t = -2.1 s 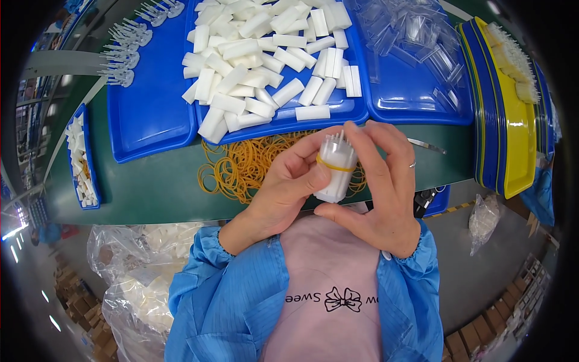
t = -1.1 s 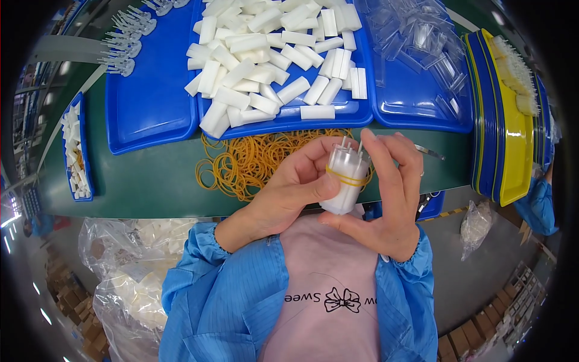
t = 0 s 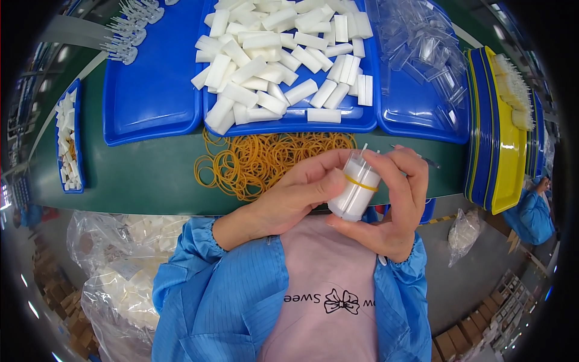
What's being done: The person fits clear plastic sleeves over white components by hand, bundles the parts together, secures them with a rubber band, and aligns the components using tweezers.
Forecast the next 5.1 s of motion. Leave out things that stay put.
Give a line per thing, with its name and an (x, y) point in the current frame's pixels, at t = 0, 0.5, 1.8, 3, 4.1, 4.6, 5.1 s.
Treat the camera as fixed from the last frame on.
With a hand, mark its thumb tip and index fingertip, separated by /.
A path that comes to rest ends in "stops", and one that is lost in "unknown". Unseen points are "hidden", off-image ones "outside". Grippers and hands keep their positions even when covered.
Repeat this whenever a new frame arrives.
rubber-banded bundle of white parts: (355, 187) (368, 203) (535, 127) hidden hidden hidden hidden
pronged plastic holder with round base: hidden hidden hidden hidden (168, 162) (276, 234) (308, 173)
white wedge component: hidden hidden hidden hidden (373, 106) (335, 220) (392, 135)
left hand: (345, 177)/(363, 153) (357, 223)/(377, 183) (170, 39)/(173, 34) (172, 5)/(171, 1) (174, 177)/(172, 154) (265, 240)/(274, 233) (291, 185)/(299, 172)
right hand: (334, 217)/(369, 156) (364, 239)/(360, 183) (526, 146)/(539, 138) outside (411, 81)/(395, 86) (371, 205)/(344, 191) (412, 122)/(397, 117)

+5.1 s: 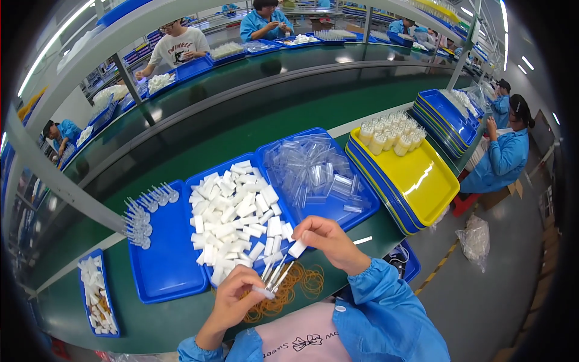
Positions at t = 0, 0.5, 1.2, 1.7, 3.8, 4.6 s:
pronged plastic holder with round base: (269, 285) (267, 285) (260, 290) (263, 295) (243, 292) (252, 290)
white wedge component: (298, 247) (291, 253) (271, 266) (266, 293) (249, 286) (259, 289)
white wedge component: hidden hidden hidden hidden (253, 247) (248, 281)
left hand: (264, 294)/(264, 286) (262, 294)/(262, 286) (257, 301)/(255, 293) (264, 303)/(257, 296) (238, 299)/(237, 294) (246, 297)/(237, 286)
right hand: (302, 235)/(297, 237) (294, 238)/(288, 242) (270, 260)/(269, 258) (266, 288)/(265, 286) (258, 238)/(248, 236) (256, 279)/(253, 273)

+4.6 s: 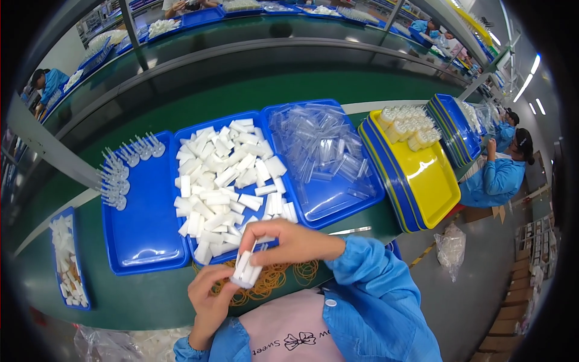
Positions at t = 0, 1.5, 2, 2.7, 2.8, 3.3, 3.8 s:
pronged plastic holder with round base: (244, 274) (248, 258) (244, 263) (255, 259) (254, 259) (256, 260) (254, 267)
white wedge component: hidden (249, 238) (245, 251) hidden hidden hidden hidden
white wedge component: hidden (265, 170) (265, 170) (257, 211) (256, 213) (257, 232) (249, 263)
left hand: (234, 279)/(226, 267) (241, 276)/(248, 267) (239, 275)/(234, 260) (249, 275)/(253, 263) (250, 277)/(255, 265) (249, 283)/(259, 271) (250, 280)/(251, 269)
right hand: (253, 264)/(248, 255) (260, 226)/(249, 206) (269, 198)/(263, 177) (267, 205)/(259, 191) (266, 208)/(258, 197) (269, 222)/(258, 219) (267, 253)/(263, 246)

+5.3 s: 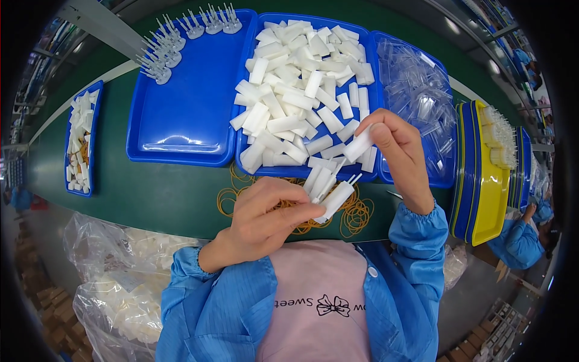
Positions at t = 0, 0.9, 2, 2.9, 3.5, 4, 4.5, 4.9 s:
pronged plastic holder with round base: (326, 201) (324, 205) (292, 181) (310, 200) (314, 198) (314, 196) (314, 202) (314, 207)
white wedge component: (337, 199) (336, 211) hidden hidden hidden hidden hidden hidden
white wedge component: (359, 145) (325, 187) hidden hidden hidden hidden hidden hidden
clear plastic sleeve: hidden hidden hidden (374, 192) (359, 178) (345, 190) (343, 184) (333, 196)
left hand: (301, 217)/(318, 204) (312, 223)/(312, 202) (274, 180)/(286, 152) (308, 212)/(317, 168) (293, 188)/(320, 167) (295, 181)/(316, 161) (304, 194)/(319, 169) (311, 195)/(320, 170)
right hand: (373, 126)/(360, 132) (333, 196)/(340, 188) (383, 95)/(387, 78) (390, 199)/(396, 172) (366, 179)/(379, 140) (352, 196)/(362, 171) (349, 187)/(354, 165) (344, 200)/(347, 180)

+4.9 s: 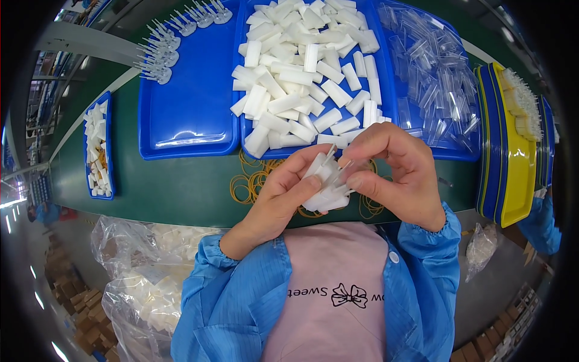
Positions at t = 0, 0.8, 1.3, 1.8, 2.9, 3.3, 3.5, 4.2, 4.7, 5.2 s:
pronged plastic holder with round base: (324, 187) (321, 167) (310, 151) (311, 152) (323, 169) (324, 163) (327, 166) (319, 165) (316, 162) (315, 160)
clear plastic sleeve: hidden (363, 146) (362, 139) (355, 145) (334, 181) (336, 176) (338, 179) hidden hidden hidden
left hand: (318, 175)/(328, 147) (308, 185)/(308, 129) (302, 183)/(284, 143) (299, 178)/(285, 143) (314, 201)/(298, 167) (311, 196)/(294, 163) (314, 198)/(299, 155) (313, 191)/(296, 146) (310, 190)/(288, 148) (309, 189)/(290, 155)
right hand: (350, 179)/(351, 156) (370, 146)/(373, 122) (379, 132)/(376, 120) (376, 140)/(379, 131) (355, 178)/(360, 164) (386, 134)/(373, 98) (362, 168)/(350, 129) (354, 173)/(341, 142) (349, 179)/(346, 141) (348, 163)/(354, 134)

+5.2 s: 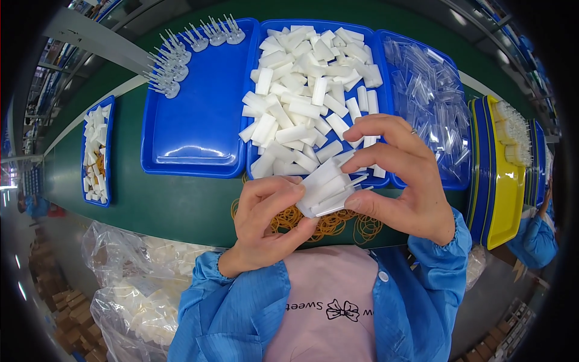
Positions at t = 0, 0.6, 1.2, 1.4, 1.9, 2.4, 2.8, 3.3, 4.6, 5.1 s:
pronged plastic holder with round base: (322, 192) (312, 186) (285, 172) (299, 180) (331, 195) (328, 194) (333, 196) (337, 200) (342, 199) (344, 196)
clear plastic sleeve: hidden hidden (404, 164) (410, 154) (396, 164) (381, 166) (377, 176) (384, 183) (374, 180) (375, 172)
left hand: (312, 216)/(300, 186) (302, 216)/(279, 159) (259, 189)/(265, 143) (285, 203)/(273, 149) (317, 222)/(307, 176) (317, 220)/(308, 176) (319, 223)/(317, 180) (322, 224)/(333, 187) (326, 225)/(339, 187) (330, 222)/(341, 185)
right hand: (352, 197)/(360, 172) (388, 156)/(385, 140) (410, 169)/(408, 158) (412, 167)/(417, 144) (403, 170)/(408, 142) (387, 166)/(393, 137) (380, 183)/(393, 145) (380, 195)/(398, 151) (379, 189)/(389, 158) (379, 170)/(385, 148)

